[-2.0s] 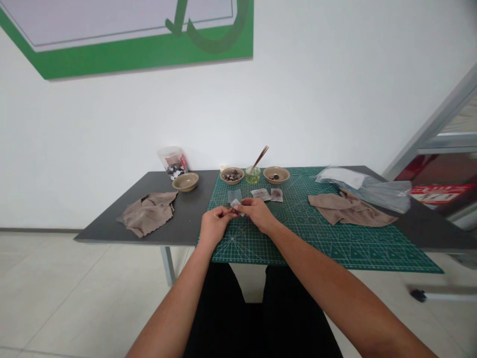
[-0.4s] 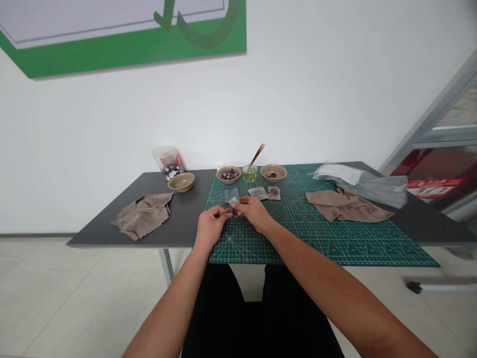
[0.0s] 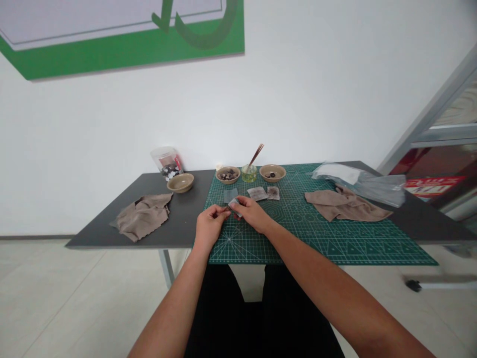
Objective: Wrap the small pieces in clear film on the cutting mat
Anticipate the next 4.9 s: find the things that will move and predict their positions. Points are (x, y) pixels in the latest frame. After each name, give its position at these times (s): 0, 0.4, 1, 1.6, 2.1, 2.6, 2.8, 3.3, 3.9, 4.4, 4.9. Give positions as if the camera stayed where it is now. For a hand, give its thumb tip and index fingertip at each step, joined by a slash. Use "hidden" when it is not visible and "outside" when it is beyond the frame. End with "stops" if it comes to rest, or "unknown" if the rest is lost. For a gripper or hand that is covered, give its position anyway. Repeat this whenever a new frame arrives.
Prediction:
left hand: (229, 212)/(227, 216) (229, 214)/(228, 217) (229, 212)/(226, 205) (230, 214)/(228, 212) stops

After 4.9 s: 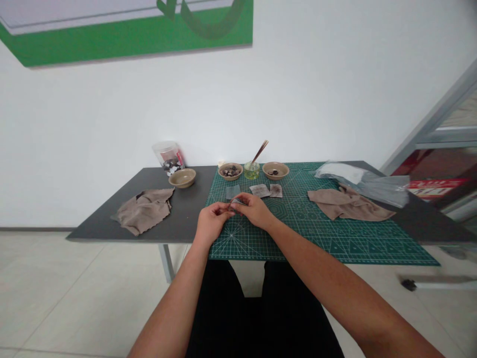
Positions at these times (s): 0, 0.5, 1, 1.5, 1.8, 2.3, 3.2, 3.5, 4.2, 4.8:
left hand: (234, 214)/(233, 208) (230, 209)/(230, 205) (231, 210)/(231, 209) (233, 212)/(232, 216) (233, 209)/(231, 213) (232, 212)/(231, 215) (233, 215)/(232, 217) (234, 216)/(231, 220) (235, 214)/(232, 213) (234, 215)/(232, 215)
right hand: (232, 205)/(232, 205) (233, 202)/(234, 200) (231, 207)/(233, 204) (231, 207)/(238, 206) (234, 203)/(236, 201) (230, 208)/(237, 204) (235, 208)/(243, 205) stops

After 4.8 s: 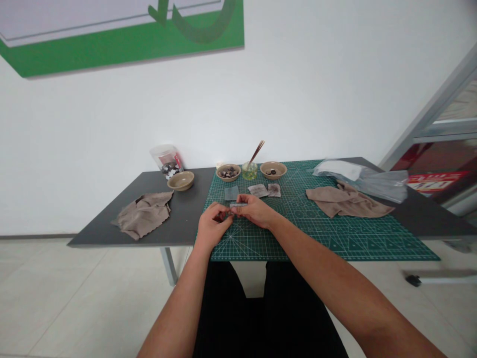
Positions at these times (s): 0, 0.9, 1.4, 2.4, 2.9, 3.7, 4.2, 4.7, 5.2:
left hand: (232, 216)/(230, 216) (231, 216)/(229, 216) (234, 215)/(229, 215) (232, 218)/(227, 220) (233, 219)/(227, 219) (228, 213)/(222, 210) (230, 214)/(225, 211) (231, 214)/(228, 211) (230, 214)/(229, 212)
right hand: (232, 210)/(240, 207) (231, 213)/(239, 209) (231, 211)/(240, 207) (231, 213)/(241, 208) (230, 212)/(241, 207) (233, 206)/(241, 203) (234, 207)/(235, 205) (232, 209)/(232, 208) (230, 210)/(229, 212)

